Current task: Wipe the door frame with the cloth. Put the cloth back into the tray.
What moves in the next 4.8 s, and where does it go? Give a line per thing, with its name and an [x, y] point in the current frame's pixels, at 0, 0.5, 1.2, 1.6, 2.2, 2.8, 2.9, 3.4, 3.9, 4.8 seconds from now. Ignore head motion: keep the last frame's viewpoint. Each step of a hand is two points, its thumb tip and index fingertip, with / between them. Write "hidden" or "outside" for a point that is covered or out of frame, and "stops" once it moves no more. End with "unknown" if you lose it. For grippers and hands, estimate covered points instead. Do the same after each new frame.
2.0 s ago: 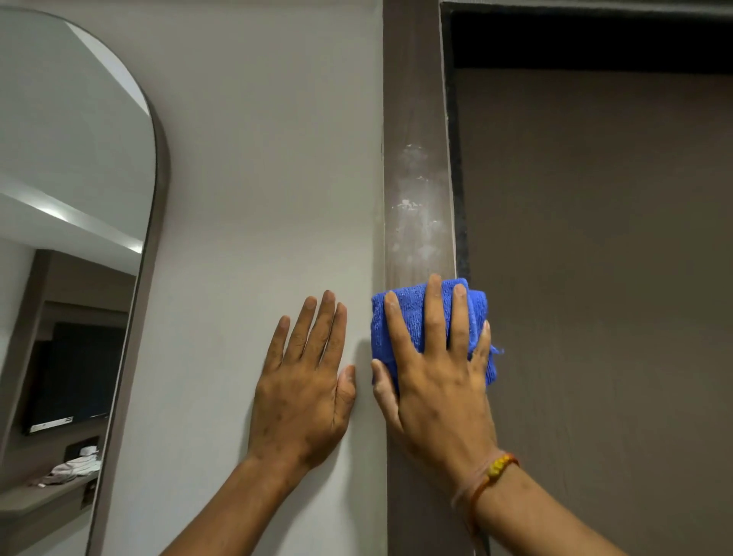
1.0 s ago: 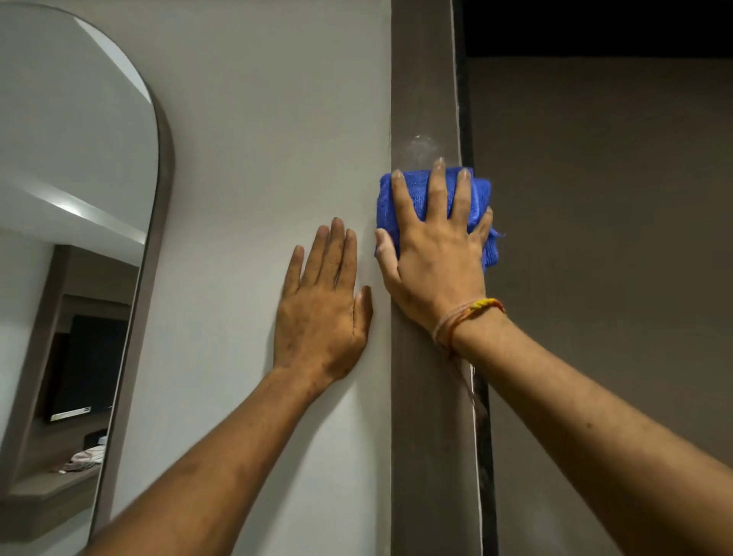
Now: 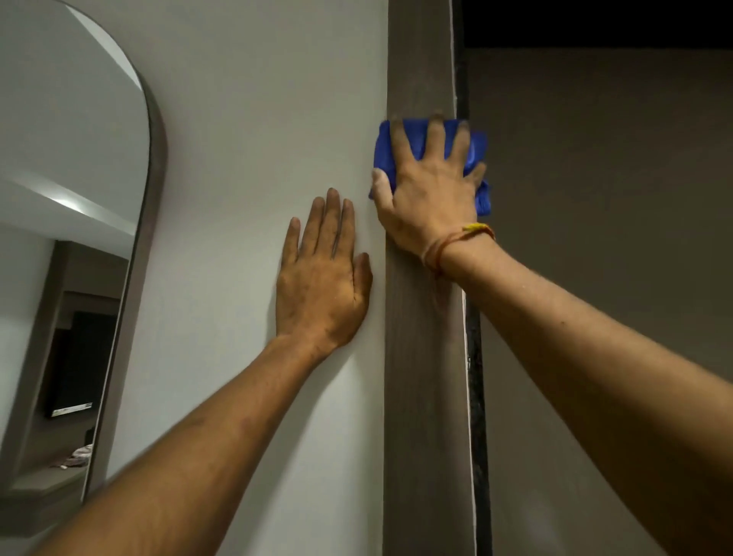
blue folded cloth: [431, 164] [430, 150] [425, 158] [427, 253] [434, 293] [428, 255] [427, 206] [491, 379] hidden hidden
left hand: [363, 251]/[343, 197] [363, 252]/[344, 196] [361, 255]/[342, 201] [357, 263]/[341, 208] [355, 265]/[341, 208] [351, 266]/[339, 213] [351, 267]/[339, 213] [401, 318]/[380, 271] unknown
right hand: [376, 172]/[398, 117] [376, 160]/[394, 106] [374, 169]/[391, 115] [375, 277]/[388, 214] [381, 321]/[395, 257] [372, 281]/[385, 216] [372, 227]/[387, 165] [447, 409]/[463, 328] unknown

